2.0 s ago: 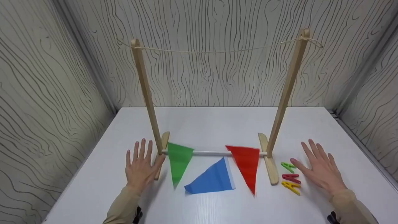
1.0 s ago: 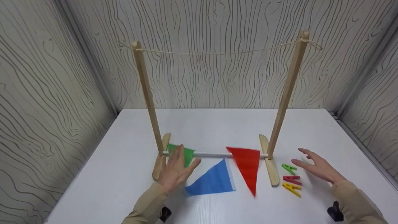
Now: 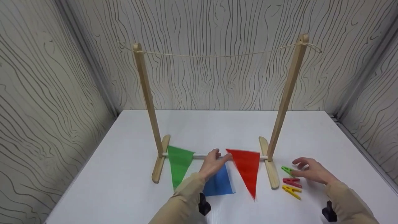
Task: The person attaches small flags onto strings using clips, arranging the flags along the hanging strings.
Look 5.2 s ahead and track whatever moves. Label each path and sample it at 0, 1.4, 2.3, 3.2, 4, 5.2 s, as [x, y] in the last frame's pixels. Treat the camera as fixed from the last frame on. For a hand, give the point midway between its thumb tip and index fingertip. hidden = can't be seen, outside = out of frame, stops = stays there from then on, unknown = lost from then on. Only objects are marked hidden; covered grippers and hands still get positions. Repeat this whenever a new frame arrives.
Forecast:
red triangular flag: [247, 167] [247, 167] [247, 166] [244, 155] [246, 143] [250, 118]
green clothespin: [288, 170] [288, 170] [289, 167] [287, 149] [292, 135] [301, 98]
left hand: [229, 158] [236, 158] [238, 158] [238, 147] [241, 134] [247, 110]
right hand: [295, 173] [295, 176] [296, 174] [296, 153] [302, 138] [313, 102]

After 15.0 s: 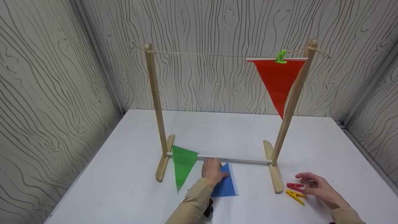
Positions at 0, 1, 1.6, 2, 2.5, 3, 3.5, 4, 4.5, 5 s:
blue triangular flag: [225, 186] [223, 185] [219, 183] [216, 181] [216, 178] [217, 170] [218, 165] [217, 161] [220, 151] [223, 142]
red clothespin: [296, 187] [296, 186] [296, 184] [295, 179] [294, 172] [294, 165] [294, 159] [291, 153] [293, 147] [292, 139]
left hand: [229, 176] [229, 176] [229, 174] [227, 171] [227, 167] [224, 159] [221, 151] [220, 145] [216, 138] [215, 129]
right hand: [303, 188] [305, 191] [303, 189] [302, 184] [300, 178] [301, 172] [304, 164] [304, 158] [307, 153] [305, 144]

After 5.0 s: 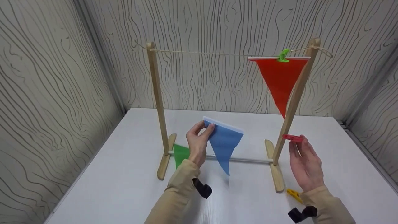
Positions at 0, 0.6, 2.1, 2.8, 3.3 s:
blue triangular flag: [225, 141] [222, 131] [224, 106] [224, 94] [225, 88]
red clothespin: [294, 138] [289, 126] [263, 81] [254, 71] [245, 62]
left hand: [216, 128] [215, 120] [211, 96] [211, 83] [212, 77]
right hand: [307, 144] [304, 132] [280, 81] [268, 70] [258, 61]

